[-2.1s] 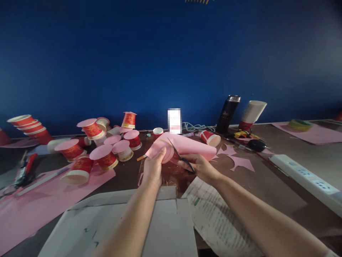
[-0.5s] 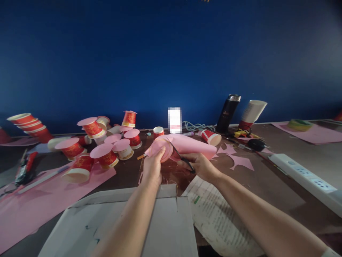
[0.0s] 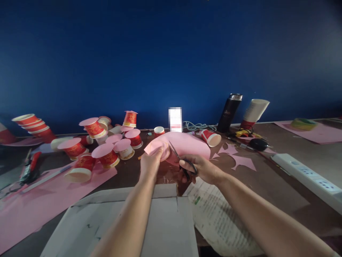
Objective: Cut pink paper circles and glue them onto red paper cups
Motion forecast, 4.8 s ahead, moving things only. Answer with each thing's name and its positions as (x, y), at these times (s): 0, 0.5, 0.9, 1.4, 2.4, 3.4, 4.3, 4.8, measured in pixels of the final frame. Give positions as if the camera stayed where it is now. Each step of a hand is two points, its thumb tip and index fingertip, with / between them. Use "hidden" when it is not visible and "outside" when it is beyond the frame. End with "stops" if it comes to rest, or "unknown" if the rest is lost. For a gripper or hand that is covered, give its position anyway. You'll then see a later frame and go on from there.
right hand: (179, 161)/(179, 169) (180, 163)/(178, 167) (182, 161)/(176, 158) stops

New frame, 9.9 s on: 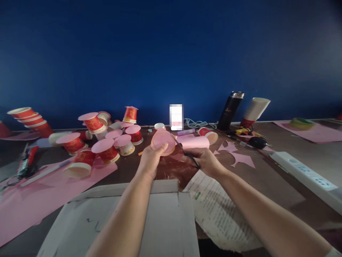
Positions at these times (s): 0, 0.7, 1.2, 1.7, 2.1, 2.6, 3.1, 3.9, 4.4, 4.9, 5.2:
black-handled scissors: (186, 153) (186, 153) (187, 153) (188, 153) (186, 153) (187, 153) (188, 153) (189, 153) (189, 153) (195, 149) (198, 147)
pink paper circle: (164, 143) (164, 141) (166, 142) (165, 142) (164, 142) (167, 145) (166, 145) (168, 145) (166, 145) (154, 137) (153, 136)
left hand: (168, 143)/(167, 143) (167, 142)/(166, 142) (170, 144)/(169, 145) (169, 143)/(168, 143) (167, 141)/(166, 143) (172, 146)/(170, 144) (169, 143)/(168, 145) (171, 146)/(170, 148) (169, 145)/(168, 145) (156, 143)/(153, 143) (155, 141)/(152, 143)

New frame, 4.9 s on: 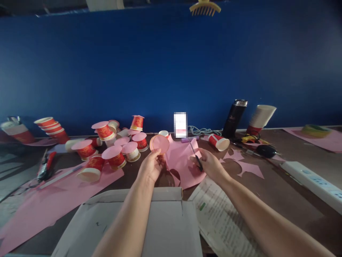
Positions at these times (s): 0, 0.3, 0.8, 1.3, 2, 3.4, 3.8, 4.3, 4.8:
black-handled scissors: (199, 157) (202, 155) (197, 158) (193, 158) stops
pink paper circle: (159, 144) (158, 144) (168, 147) (166, 148) (170, 150) (173, 152) stops
left hand: (161, 150)/(158, 151) (160, 149)/(157, 150) (168, 148)/(164, 155) (168, 148)/(166, 148) (173, 152)/(171, 151) (175, 154)/(173, 153) stops

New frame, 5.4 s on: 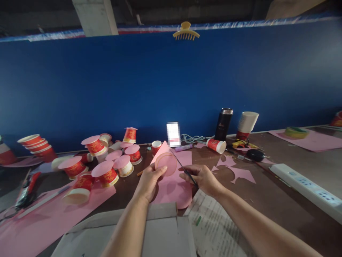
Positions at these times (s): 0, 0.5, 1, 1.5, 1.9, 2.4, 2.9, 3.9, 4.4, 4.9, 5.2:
pink paper circle: (166, 163) (162, 161) (163, 162) (164, 162) (164, 162) (163, 161) (157, 160) (162, 162) stops
left hand: (168, 166)/(166, 165) (165, 164)/(162, 164) (165, 165)/(163, 164) (165, 165)/(164, 165) (166, 166)/(163, 166) (165, 164)/(162, 165) (159, 162)/(155, 163) (164, 164)/(161, 164) stops

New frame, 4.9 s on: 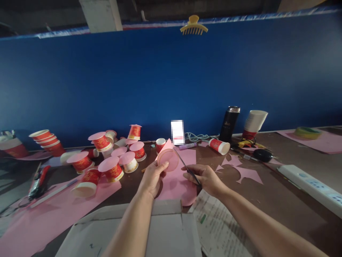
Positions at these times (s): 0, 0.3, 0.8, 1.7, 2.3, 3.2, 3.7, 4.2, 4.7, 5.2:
black-handled scissors: (189, 171) (188, 171) (188, 171) (190, 170) (189, 170) (189, 169) (189, 170) (188, 170) (193, 165) (194, 166)
right hand: (184, 174)/(182, 171) (183, 174)/(181, 171) (183, 176)/(181, 171) (184, 172)/(183, 169) (183, 174)/(182, 170) (184, 171)/(182, 170) (184, 173)/(181, 170) (184, 173)/(182, 170) (186, 166)/(187, 164) (188, 167)/(198, 170)

